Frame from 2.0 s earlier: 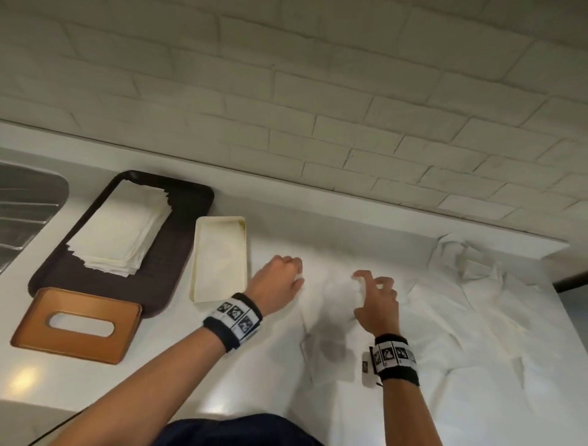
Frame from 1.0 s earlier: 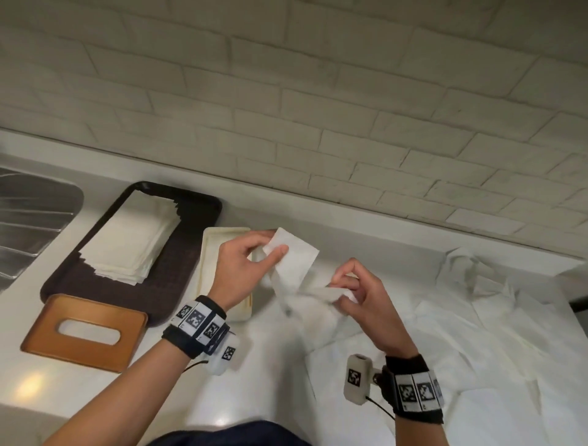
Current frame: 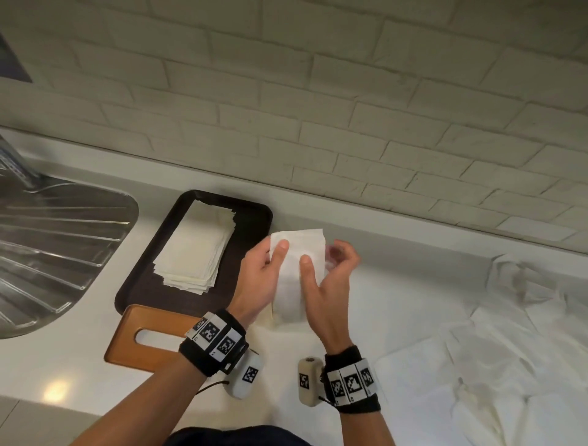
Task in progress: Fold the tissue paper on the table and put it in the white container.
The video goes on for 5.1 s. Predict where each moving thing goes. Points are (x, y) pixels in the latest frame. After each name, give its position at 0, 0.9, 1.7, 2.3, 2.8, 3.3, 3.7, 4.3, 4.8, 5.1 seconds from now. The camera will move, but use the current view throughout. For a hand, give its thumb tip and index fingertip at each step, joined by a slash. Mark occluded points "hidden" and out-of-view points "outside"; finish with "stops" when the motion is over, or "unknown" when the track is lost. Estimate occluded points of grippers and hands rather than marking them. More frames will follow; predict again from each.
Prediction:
white tissue sheet: (296, 271) (300, 283) (319, 279) hidden hidden hidden hidden hidden hidden hidden
white tissue sheet: (415, 377) hidden (376, 318) (291, 264) (294, 285) (299, 285) stops
white tissue sheet: hidden hidden hidden hidden hidden hidden hidden (461, 365) (509, 379) (478, 396)
left hand: (282, 241)/(292, 242) (302, 306)/(303, 271) (383, 331)/(372, 285) (285, 243)/(283, 224) (292, 260)/(299, 255) (293, 283)/(309, 261) (411, 348)/(409, 336) (446, 376)/(445, 357) (497, 341)/(492, 353) (477, 353)/(478, 353)
right hand: (309, 258)/(332, 246) (352, 308)/(341, 300) (378, 321)/(382, 311) (301, 278)/(320, 254) (306, 289)/(310, 286) (279, 308)/(286, 312) (471, 382)/(473, 360) (478, 384)/(476, 376) (519, 370)/(514, 376) (478, 402)/(472, 369)

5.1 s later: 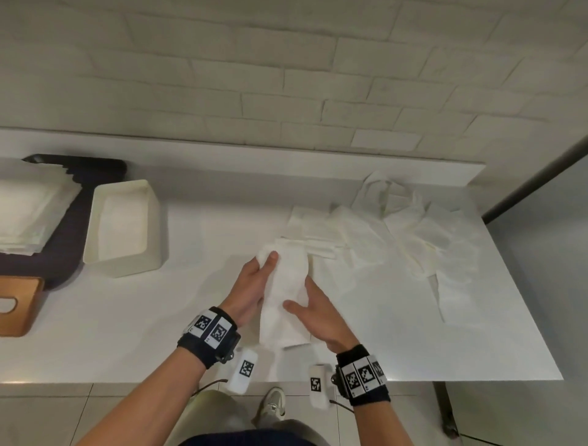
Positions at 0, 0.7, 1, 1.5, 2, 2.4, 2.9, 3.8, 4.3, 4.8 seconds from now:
white tissue sheet: (284, 294) (261, 288) (254, 270) (257, 279) (246, 284) (263, 277) (207, 244) (130, 225) (136, 229) (126, 222)
white tissue sheet: hidden hidden (301, 267) (303, 273) (297, 270) (266, 282) (199, 243) hidden hidden hidden
left hand: (275, 253)/(287, 256) (259, 237)/(265, 261) (233, 228)/(253, 236) (244, 262)/(241, 251) (233, 266)/(232, 256) (239, 254)/(255, 251) (187, 233)/(202, 232) (106, 210)/(118, 203) (113, 250)/(147, 216) (147, 221)/(149, 198)
right hand: (284, 299)/(290, 272) (270, 261)/(273, 236) (266, 285)/(268, 264) (310, 280)/(320, 265) (327, 288)/(311, 271) (266, 254)/(266, 253) (209, 245)/(224, 223) (134, 250)/(127, 236) (90, 266)/(110, 255) (208, 248)/(210, 234)

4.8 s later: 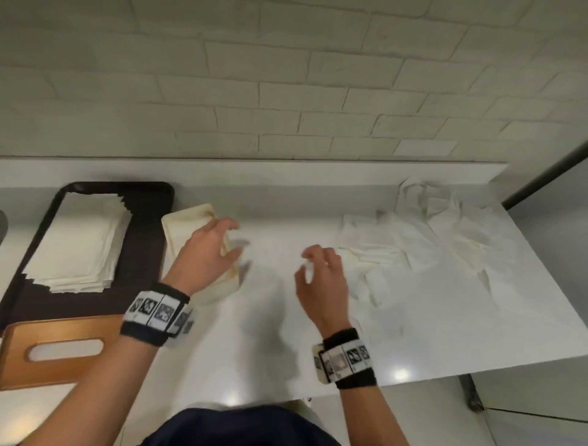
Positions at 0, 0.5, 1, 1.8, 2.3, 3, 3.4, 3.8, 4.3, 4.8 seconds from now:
white tissue sheet: (363, 271) (379, 251) (377, 246) (352, 236) (319, 240) (284, 232) (250, 230) (203, 231) (187, 229) (205, 252)
white tissue sheet: hidden hidden hidden (372, 230) (367, 233) (332, 210) (258, 234) (208, 234) (190, 229) hidden
left hand: (239, 249)/(238, 227) (333, 265)/(329, 255) (376, 229)/(359, 220) (325, 214)/(320, 236) (316, 224)/(316, 218) (258, 214)/(269, 230) (217, 211)/(232, 208) (184, 217)/(194, 210) (166, 209)/(151, 198) (205, 257)/(198, 236)
right hand: (303, 270)/(304, 257) (384, 262)/(388, 269) (382, 226)/(384, 227) (383, 218)/(382, 221) (377, 214)/(374, 210) (341, 209)/(337, 221) (267, 214)/(266, 204) (219, 221)/(233, 201) (213, 254)/(220, 234) (245, 263)/(244, 254)

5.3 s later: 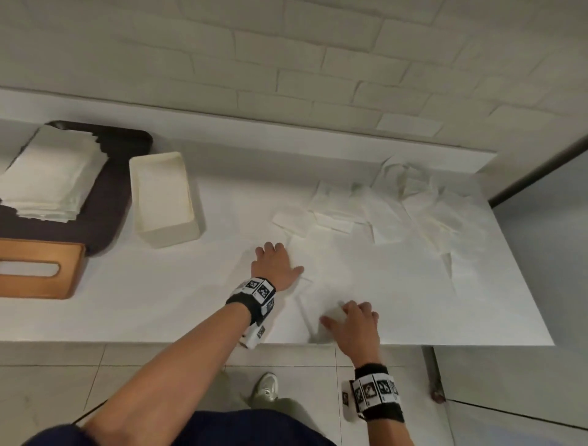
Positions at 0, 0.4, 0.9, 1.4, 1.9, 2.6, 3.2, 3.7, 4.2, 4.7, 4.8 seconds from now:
white tissue sheet: (301, 259) (298, 251) (214, 223) (64, 157) (46, 124) (135, 160) (154, 180) (154, 180) (154, 180) hidden hidden
white tissue sheet: (323, 311) (332, 282) (280, 264) (140, 129) (149, 181) hidden hidden hidden hidden hidden hidden
white tissue sheet: hidden hidden hidden hidden hidden hidden (244, 223) (262, 206) (138, 185) (118, 177) (115, 177)
white tissue sheet: hidden hidden hidden hidden hidden hidden hidden (240, 256) (132, 238) (39, 204) (40, 202)
left hand: (299, 265)/(280, 256) (283, 247)/(280, 237) (218, 208)/(215, 202) (56, 125)/(38, 136) (43, 104)/(18, 120) (117, 113)/(108, 124) (193, 182)/(196, 181) (232, 265)/(229, 254) (126, 229)/(114, 217) (45, 199)/(40, 191) (50, 192)/(47, 185)
right hand: (322, 320)/(344, 311) (347, 281)/(353, 299) (276, 247)/(276, 246) (151, 98)/(142, 94) (162, 208)/(153, 207) (162, 183)/(167, 174) (254, 222)/(264, 216) (267, 210)/(267, 192) (170, 178)/(157, 152) (133, 173)/(138, 165) (132, 171)/(135, 168)

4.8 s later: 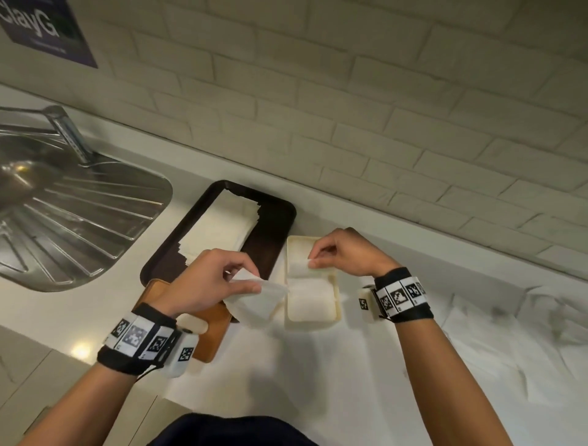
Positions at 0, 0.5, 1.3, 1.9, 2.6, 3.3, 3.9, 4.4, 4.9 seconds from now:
white tissue sheet: (256, 299) (280, 245) (327, 242) (310, 283) (319, 282) (319, 282) hidden hidden hidden
white tissue sheet: hidden hidden (428, 384) (428, 384) (433, 392) (412, 306) (259, 253) (286, 235) (309, 277)
white tissue sheet: hidden hidden (463, 406) (463, 406) (468, 404) (438, 351) (306, 278) (301, 289) hidden
left hand: (262, 288)/(259, 280) (277, 224)/(275, 211) (330, 224)/(331, 215) (305, 253)/(313, 237) (439, 387)/(404, 357) (412, 299)/(402, 292) (250, 223)/(245, 222) (284, 214)/(287, 208) (302, 240)/(306, 227)
right hand: (310, 266)/(311, 263) (319, 237)/(322, 215) (323, 267)/(357, 244) (319, 297)/(323, 290) (443, 405)/(461, 400) (438, 332)/(443, 334) (323, 267)/(327, 258) (318, 237)/(326, 227) (326, 297)/(322, 294)

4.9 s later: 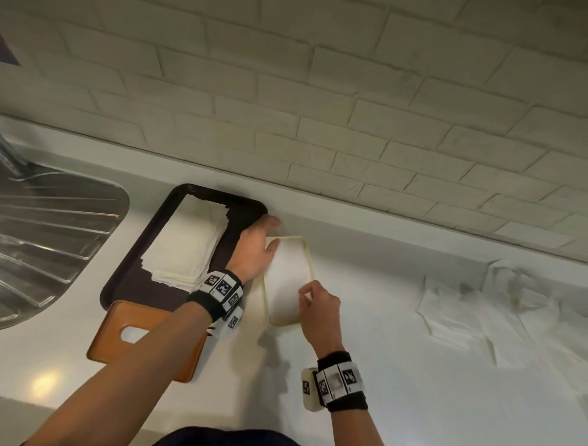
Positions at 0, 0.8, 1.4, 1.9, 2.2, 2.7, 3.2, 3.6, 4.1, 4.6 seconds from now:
white tissue sheet: hidden hidden (411, 342) (438, 314) (429, 310) (293, 262) (219, 275) (267, 268) (287, 271) (297, 287)
white tissue sheet: hidden (451, 319) (436, 349) (472, 321) (443, 325) (316, 278) (286, 283) hidden hidden hidden
left hand: (276, 242)/(278, 227) (375, 311)/(373, 303) (396, 348)/(387, 332) (409, 295)/(402, 299) (404, 280)/(401, 274) (263, 246)/(258, 244) (216, 235)/(208, 234) (270, 223)/(265, 217) (290, 242)/(288, 225) (293, 309)/(300, 268)
right hand: (305, 297)/(301, 295) (448, 335)/(451, 315) (428, 346)/(429, 341) (489, 321)/(486, 321) (453, 312)/(453, 306) (325, 262)/(329, 250) (297, 264)/(307, 243) (282, 256)/(278, 253) (306, 288)/(313, 265) (322, 299)/(324, 288)

